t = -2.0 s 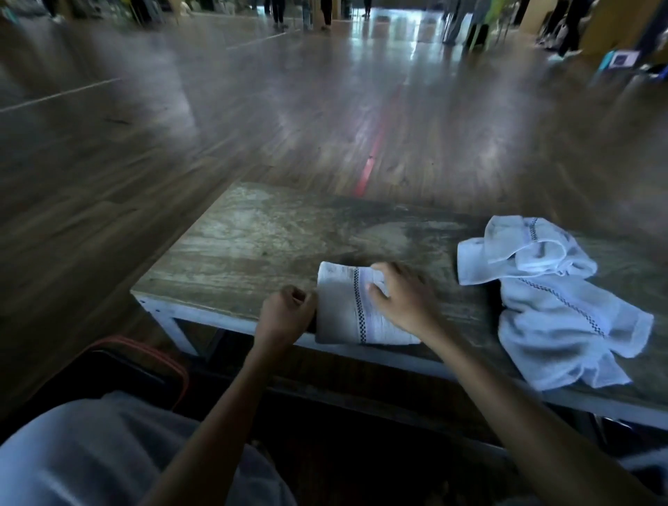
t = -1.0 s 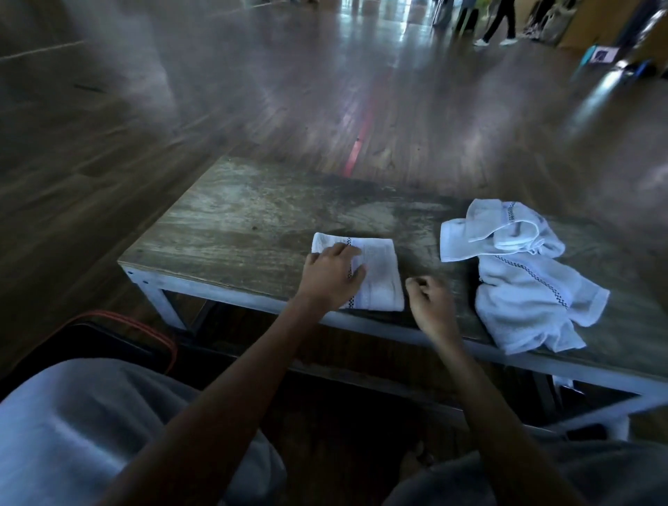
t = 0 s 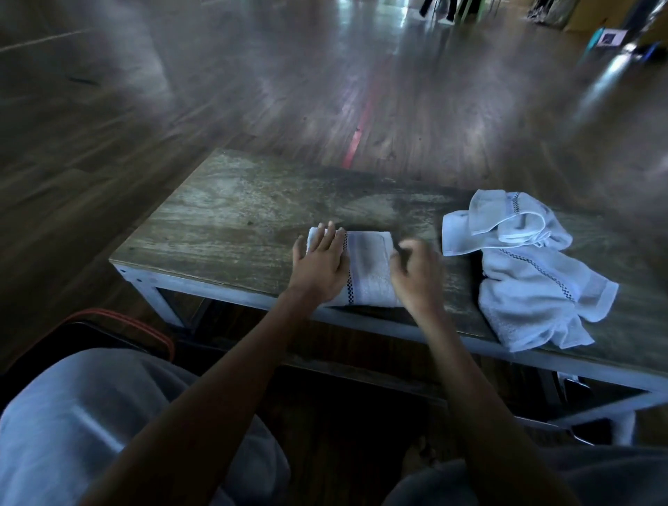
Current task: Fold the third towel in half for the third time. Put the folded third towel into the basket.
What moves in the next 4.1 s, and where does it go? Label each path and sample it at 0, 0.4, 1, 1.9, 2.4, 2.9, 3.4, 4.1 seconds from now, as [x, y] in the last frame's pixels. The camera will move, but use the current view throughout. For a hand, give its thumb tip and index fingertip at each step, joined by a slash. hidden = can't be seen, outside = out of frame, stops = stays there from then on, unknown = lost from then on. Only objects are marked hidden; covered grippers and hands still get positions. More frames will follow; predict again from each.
white towel with checkered stripe: [355, 268] [353, 268] [351, 268] hidden [50, 392] [96, 397] [96, 399] outside
left hand: [345, 251]/[339, 225] [333, 256]/[309, 232] [323, 251]/[314, 253] outside outside [52, 422]/[39, 422] [80, 410]/[53, 403] outside
right hand: [392, 250]/[400, 252] [374, 254]/[397, 239] [375, 261]/[383, 262] outside [70, 352]/[56, 347] [100, 366]/[92, 362] [92, 384]/[92, 359] outside

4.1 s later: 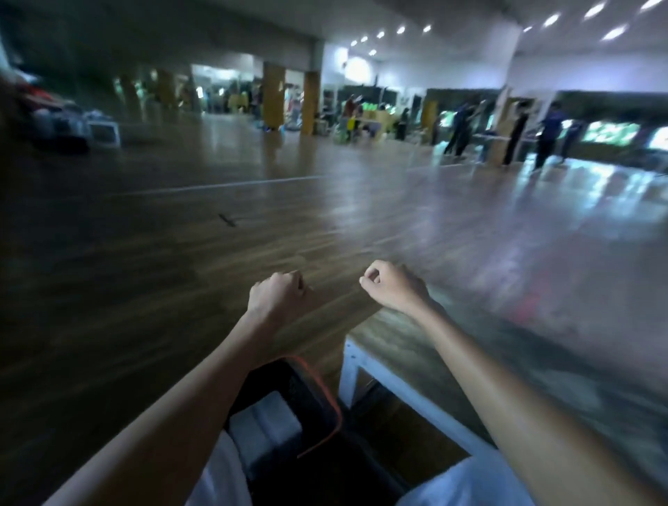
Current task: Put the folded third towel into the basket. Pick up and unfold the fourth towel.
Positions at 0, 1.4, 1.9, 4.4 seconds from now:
left hand: [307, 285]/[297, 290] outside outside outside
right hand: [361, 278]/[365, 279] outside outside outside

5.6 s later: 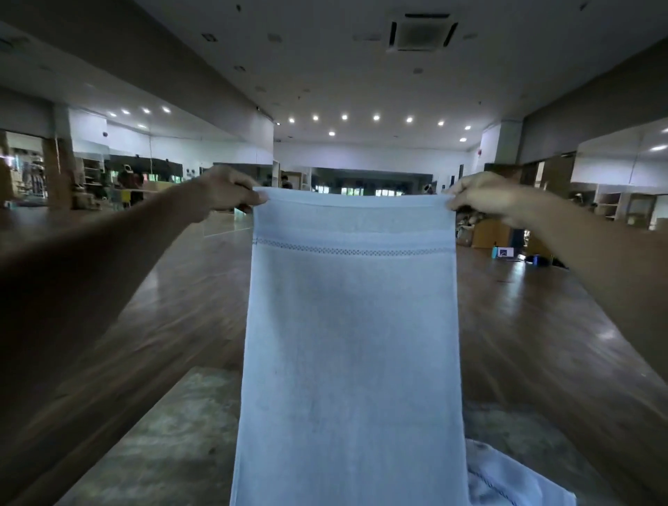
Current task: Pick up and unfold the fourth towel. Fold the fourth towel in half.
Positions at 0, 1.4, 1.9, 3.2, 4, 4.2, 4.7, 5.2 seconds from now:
white towel with checkered stripe: [353, 349] [330, 474] [330, 458] [327, 470] [357, 358] [353, 342] [349, 384] [336, 452]
left hand: [265, 198]/[263, 196] [296, 493]/[290, 455] [275, 468]/[269, 465] outside [253, 262]/[253, 262] [261, 250]/[261, 253] [247, 313]/[250, 325] [267, 366]/[265, 366]
right hand: [451, 205]/[446, 203] [357, 499]/[367, 465] [394, 475]/[394, 473] outside [441, 281]/[440, 285] [441, 256]/[435, 257] [447, 318]/[443, 326] [412, 373]/[403, 377]

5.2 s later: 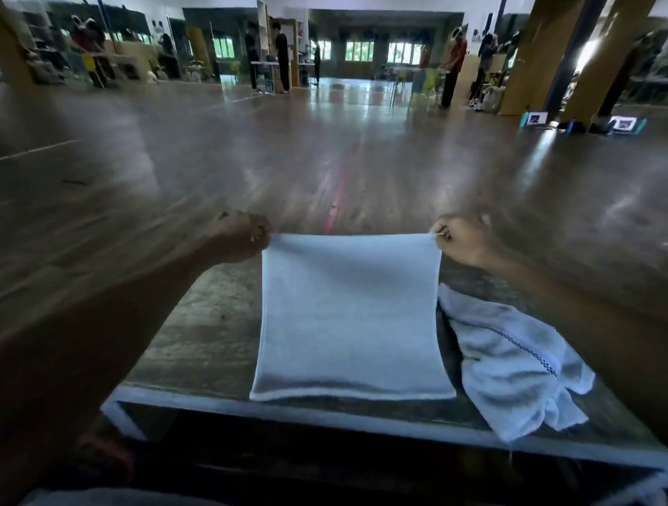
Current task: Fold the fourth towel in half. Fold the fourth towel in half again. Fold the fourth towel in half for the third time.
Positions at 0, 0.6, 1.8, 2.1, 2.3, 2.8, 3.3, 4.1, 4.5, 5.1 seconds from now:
white towel with checkered stripe: [352, 316] [352, 334] [372, 224] [360, 371] [352, 371] [346, 356] [346, 355] [318, 359] [302, 359] [304, 357]
left hand: [268, 233]/[266, 234] [273, 365]/[272, 360] [243, 208]/[246, 203] [257, 314]/[252, 322] [269, 326]/[254, 336] [325, 352]/[308, 320] [457, 410]/[435, 377] [266, 388]/[254, 357] [292, 380]/[271, 347] [399, 413]/[393, 396]
right hand: [441, 237]/[429, 242] [444, 337]/[439, 346] [497, 217]/[491, 217] [462, 312]/[456, 319] [430, 325]/[428, 335] [365, 362]/[371, 326] [422, 327]/[430, 332] [319, 324]/[318, 310] [334, 374]/[326, 336] [385, 344]/[390, 335]

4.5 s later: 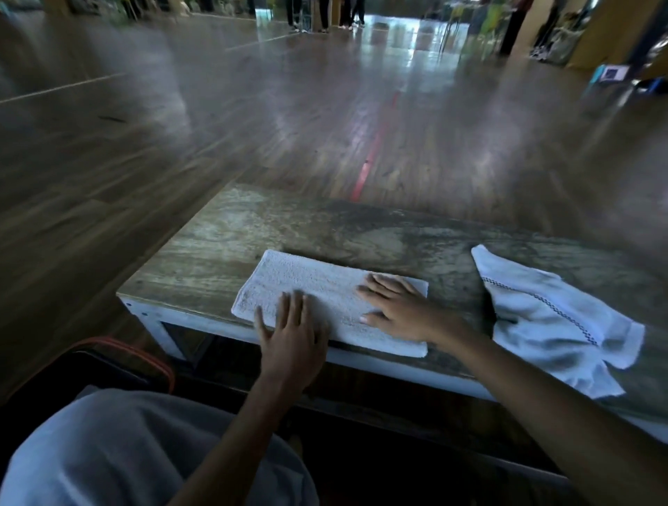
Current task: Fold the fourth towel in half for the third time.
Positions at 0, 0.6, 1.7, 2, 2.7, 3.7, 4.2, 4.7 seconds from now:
white towel with checkered stripe: [332, 302] [333, 301] [304, 300] [374, 318] [391, 308] [394, 308] [389, 305] [386, 304]
left hand: [323, 319]/[302, 287] [424, 362]/[419, 346] [254, 293]/[247, 289] [333, 283]/[337, 278] [351, 326]/[347, 318] [401, 317]/[381, 291] [413, 306]/[407, 284] [410, 303]/[406, 278]
right hand: [364, 318]/[356, 283] [415, 298]/[420, 290] [296, 263]/[302, 260] [391, 286]/[391, 280] [391, 298]/[400, 271] [438, 311]/[442, 297] [414, 337]/[419, 342] [410, 340]/[421, 344]

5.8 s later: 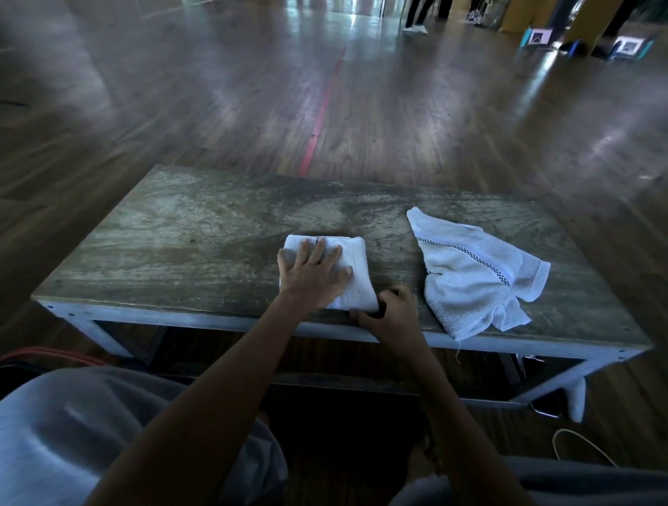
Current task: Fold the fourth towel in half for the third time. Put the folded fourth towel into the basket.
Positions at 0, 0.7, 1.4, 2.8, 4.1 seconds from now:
white towel with checkered stripe: [329, 272] [333, 264] [300, 290] [6, 442] outside
left hand: [348, 268]/[338, 243] [322, 257]/[313, 233] [259, 264]/[250, 250] outside outside
right hand: [348, 312]/[373, 311] [343, 257]/[361, 230] [331, 266]/[349, 243] [25, 406]/[6, 404] outside

